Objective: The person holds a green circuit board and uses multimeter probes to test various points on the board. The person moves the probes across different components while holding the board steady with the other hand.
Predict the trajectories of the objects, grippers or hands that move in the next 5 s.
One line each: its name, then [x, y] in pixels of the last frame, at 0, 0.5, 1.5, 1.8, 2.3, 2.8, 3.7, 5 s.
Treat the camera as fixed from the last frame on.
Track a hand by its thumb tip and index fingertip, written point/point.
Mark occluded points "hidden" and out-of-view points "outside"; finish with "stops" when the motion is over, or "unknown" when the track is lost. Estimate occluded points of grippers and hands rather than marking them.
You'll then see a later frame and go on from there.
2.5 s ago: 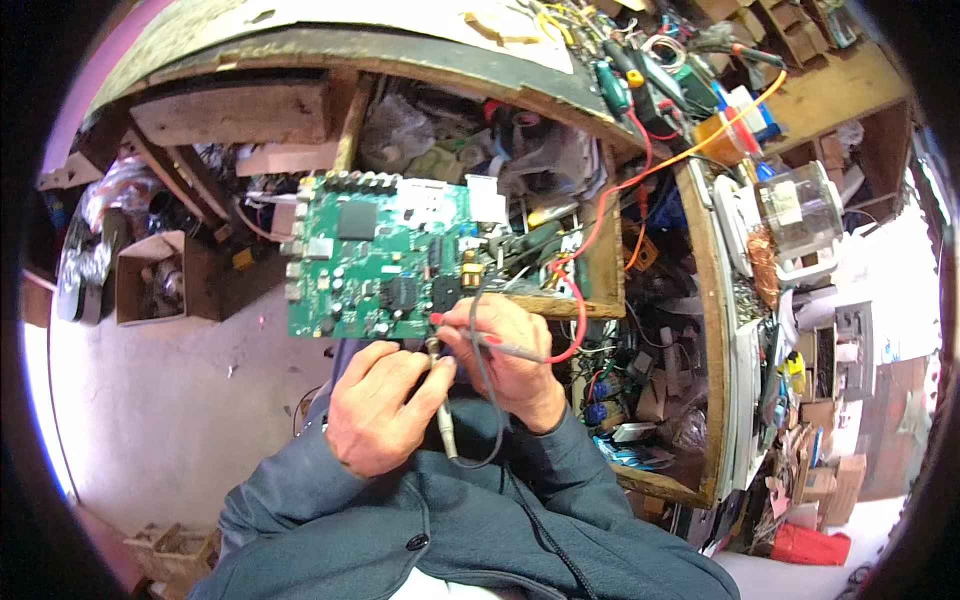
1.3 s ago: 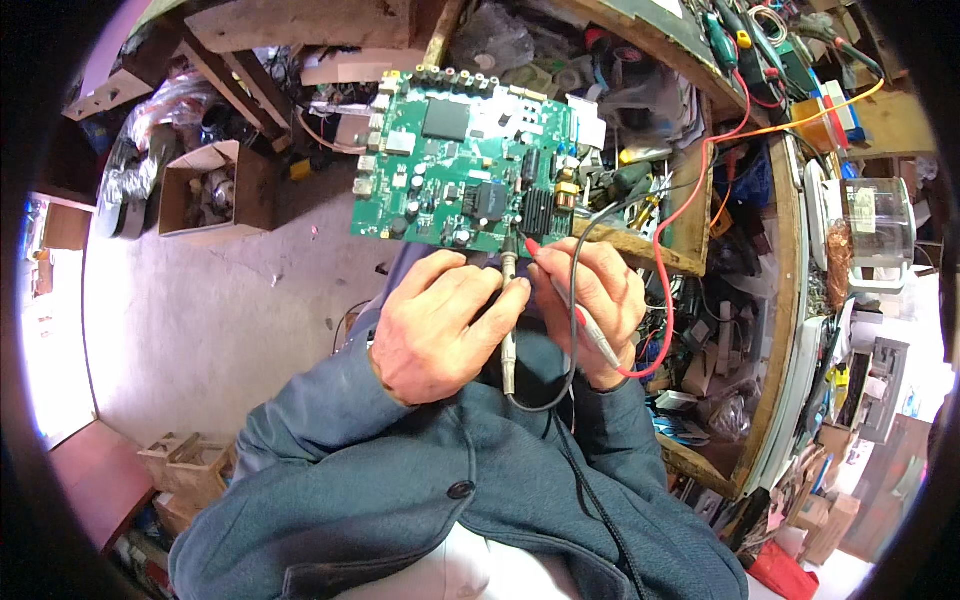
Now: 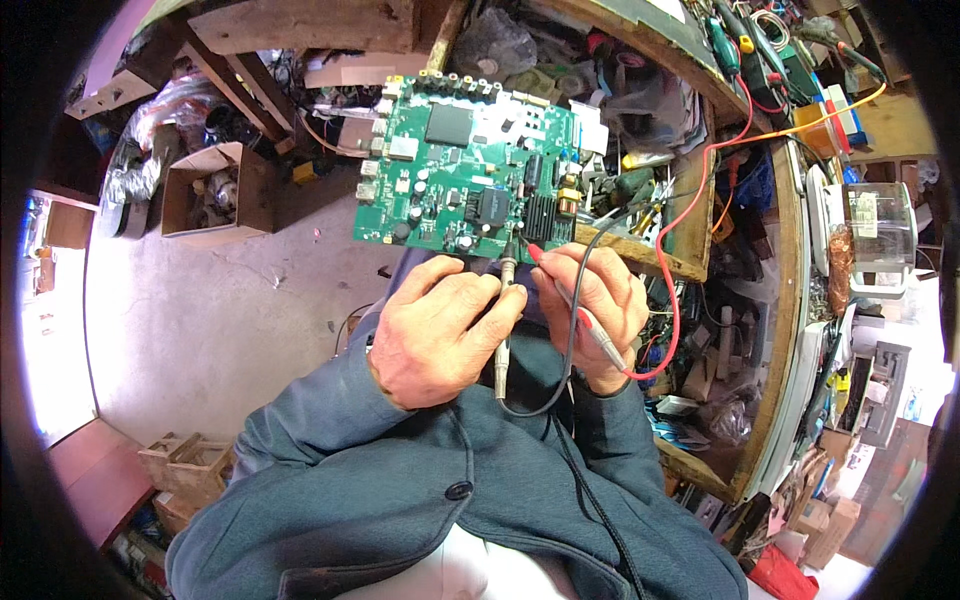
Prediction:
red-tipped multimeter probe with red lead: [579, 309] [582, 308] [593, 247] [587, 244] [570, 247] [590, 243] [588, 242] [575, 246]
beige multimeter probe with black lead: [504, 328] [502, 329] [507, 307] [505, 308] [499, 306] [499, 295] [479, 254] [485, 260]
left hand: [500, 324]/[518, 295] [498, 324]/[519, 296] [499, 302]/[521, 271] [497, 301]/[522, 270] [496, 302]/[520, 271] [497, 289]/[519, 254] [498, 244]/[509, 216] [499, 245]/[509, 222]
right hand: [536, 275]/[547, 258] [536, 275]/[550, 258] [541, 224]/[553, 212] [538, 220]/[547, 206] [530, 226]/[539, 208] [540, 223]/[551, 210] [537, 228]/[550, 220] [532, 229]/[542, 219]

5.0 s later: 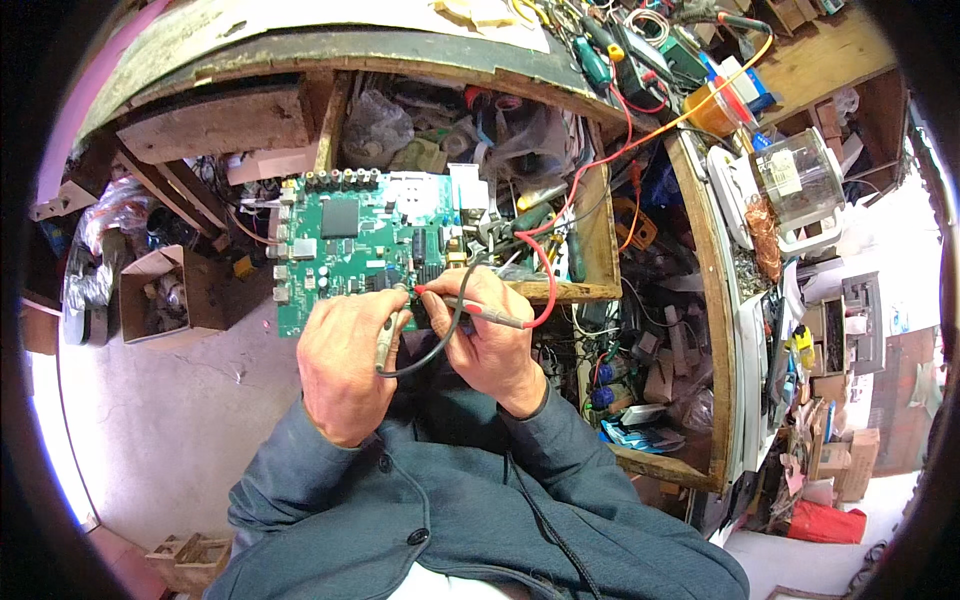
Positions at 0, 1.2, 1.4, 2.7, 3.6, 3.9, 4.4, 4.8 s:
red-tipped multimeter probe with red lead: [468, 306] [518, 299] [516, 299] [437, 216] [422, 221] [425, 222] [410, 250] [458, 208]
beige multimeter probe with black lead: [387, 339] [453, 381] [448, 378] [374, 298] [355, 309] [355, 309] [354, 308] [362, 300]
left hand: [398, 322]/[398, 301] [440, 376]/[441, 350] [438, 372]/[438, 345] [397, 310]/[390, 295] [380, 309]/[382, 290] unknown
right hand: [426, 300]/[432, 289] [471, 290]/[478, 282] [470, 288]/[474, 284] [408, 250]/[427, 233] [397, 259]/[422, 247] [398, 265]/[423, 252] [397, 274]/[418, 262] [424, 239]/[437, 234]

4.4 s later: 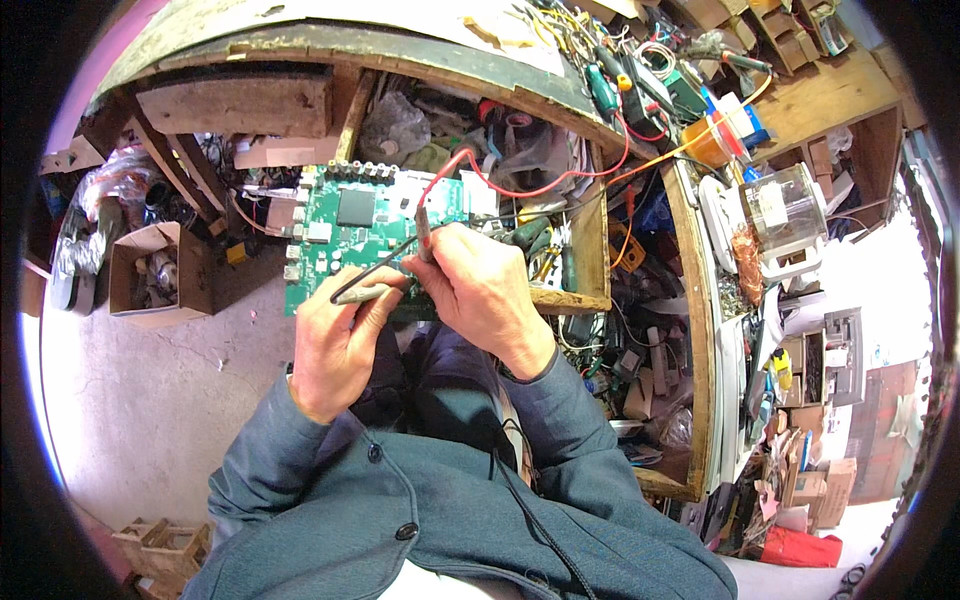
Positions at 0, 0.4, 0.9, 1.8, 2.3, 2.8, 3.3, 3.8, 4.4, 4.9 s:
red-tipped multimeter probe with red lead: [425, 243] [474, 209] [471, 210] [458, 218] [447, 222] [436, 224] [460, 214] [452, 218] [444, 223] [444, 220]
beige multimeter probe with black lead: [365, 292] [374, 285] [381, 282] [390, 296] [378, 306] [373, 308] [383, 303] [382, 308] [373, 312] [380, 307]
left hand: [388, 295]/[392, 279] [399, 296]/[396, 289] [405, 297]/[400, 285] [404, 304]/[406, 285] stops
right hand: [410, 264]/[430, 255] [438, 234]/[451, 231] [435, 233]/[447, 228] [426, 244]/[442, 237] [426, 248]/[437, 242] [418, 251]/[436, 244] [423, 245]/[446, 238] [418, 249]/[443, 241] stops

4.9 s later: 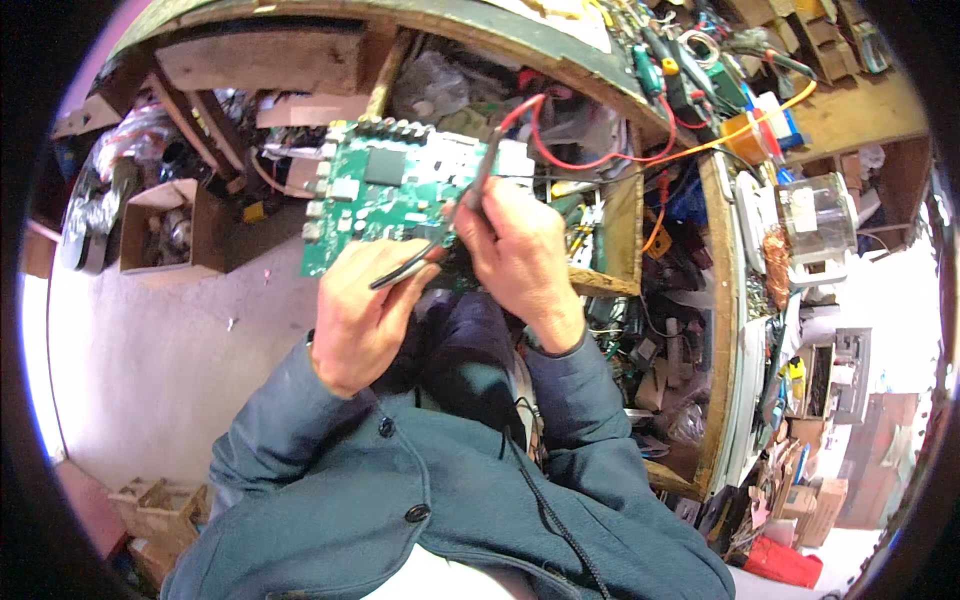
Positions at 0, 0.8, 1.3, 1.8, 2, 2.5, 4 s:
red-tipped multimeter probe with red lead: [478, 184] [517, 184] [509, 187] [495, 194] [489, 195] [484, 195] [525, 200]
beige multimeter probe with black lead: [405, 271] [407, 255] [405, 246] [398, 249] [391, 251] [388, 253] [399, 252]
left hand: [428, 277]/[432, 254] [433, 264]/[429, 246] [434, 260]/[431, 247] [427, 259]/[428, 245] [420, 256]/[425, 241] [419, 255]/[425, 240] [428, 263]/[423, 256]
right hand: [454, 213]/[470, 205] [478, 201]/[489, 196] [466, 209]/[481, 202] [456, 218]/[479, 215] [450, 219]/[475, 215] [447, 225]/[469, 216] [476, 212]/[489, 208]

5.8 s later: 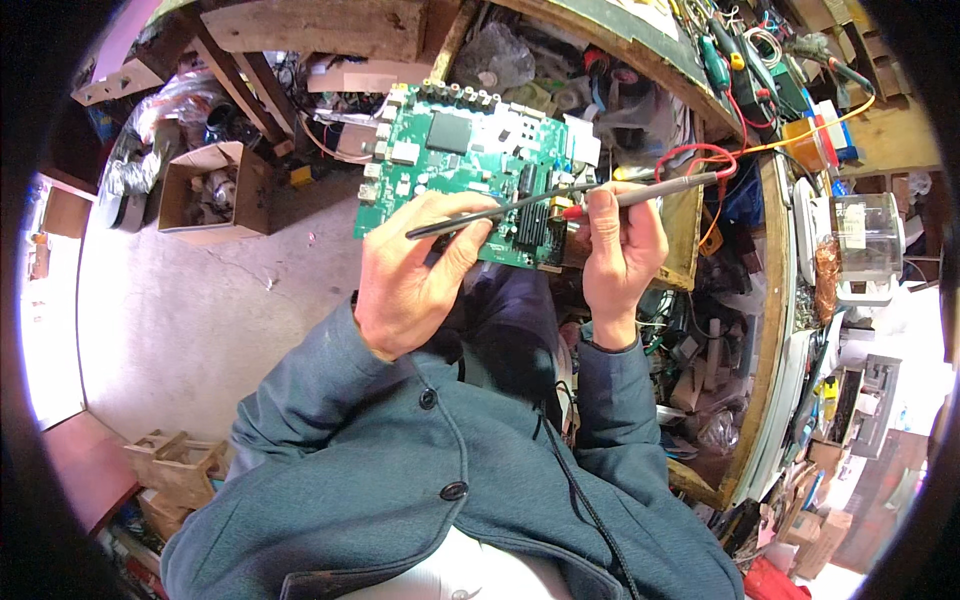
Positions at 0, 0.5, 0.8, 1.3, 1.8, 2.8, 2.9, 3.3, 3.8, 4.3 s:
red-tipped multimeter probe with red lead: [639, 195] [631, 198] [627, 204] [599, 200] [530, 199] [568, 199] [570, 197] [544, 204] [622, 218] [642, 207]
beige multimeter probe with black lead: [450, 226] [448, 224] [458, 221] [463, 206] [451, 207] [470, 204] [470, 203] [453, 211] [453, 220] [474, 273]
left hand: [483, 229]/[486, 207] [481, 228]/[482, 207] [487, 232]/[491, 212] [493, 227]/[488, 217] [481, 223]/[485, 210] [496, 220]/[494, 208] [496, 220]/[495, 207] [484, 222]/[485, 215] [481, 231]/[485, 215] [484, 254]/[506, 230]
right hand: [593, 193]/[591, 194] [592, 197]/[588, 195] [585, 198]/[584, 199] [539, 200]/[555, 200] [505, 216]/[525, 211] [520, 208]/[538, 207] [522, 207]/[540, 207] [513, 212]/[532, 206] [570, 206]/[576, 208] [617, 198]/[613, 195]

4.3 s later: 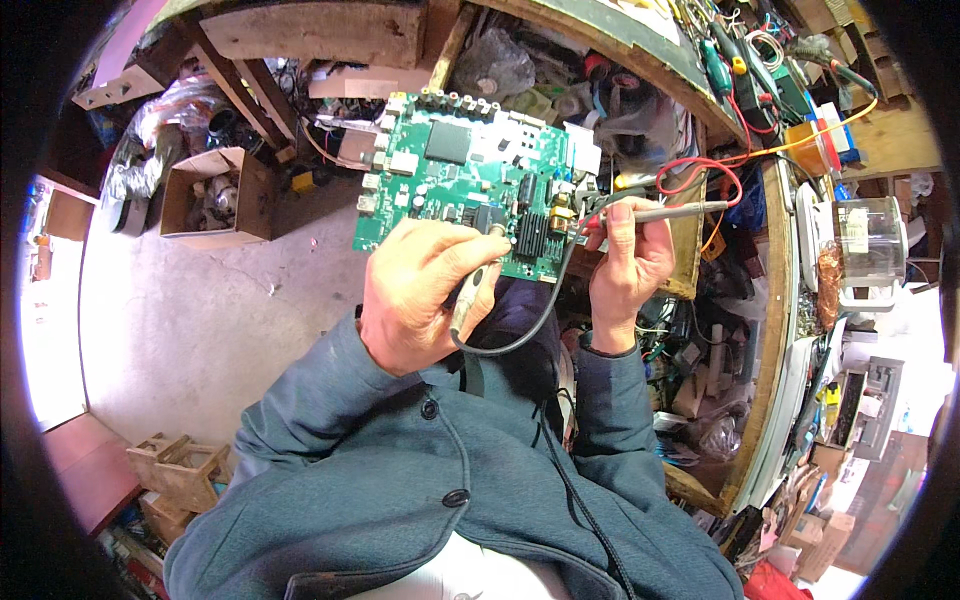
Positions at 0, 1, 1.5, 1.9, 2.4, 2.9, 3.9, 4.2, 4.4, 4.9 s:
green circuit board: [466, 186] [466, 186] [466, 186] [466, 186] [466, 186] [466, 186] [465, 184] [474, 173] [479, 176] [483, 174]
red-tipped multimeter probe with red lead: [642, 216] [652, 215] [654, 214] [648, 218] [636, 225] [625, 253] [531, 256] [553, 254] [558, 250] [561, 250]
beige multimeter probe with black lead: [473, 285] [492, 316] [505, 341] [489, 347] [483, 351] [475, 353] [476, 364] stops
left hand: [483, 265]/[504, 242] [491, 306]/[511, 276] [503, 330]/[515, 304] [489, 336]/[499, 310] [482, 341]/[491, 316] [474, 340]/[484, 317] [468, 349]/[477, 327] [470, 349]/[483, 326] [475, 342]/[484, 322] [480, 340]/[488, 321]
right hand: [617, 207]/[613, 203] [624, 209]/[621, 208] [630, 211]/[621, 209] [625, 215]/[617, 214] [610, 227]/[607, 223] [588, 257]/[592, 247] [505, 268]/[504, 235] [536, 254]/[529, 236] [538, 251]/[534, 235] [544, 252]/[538, 237]

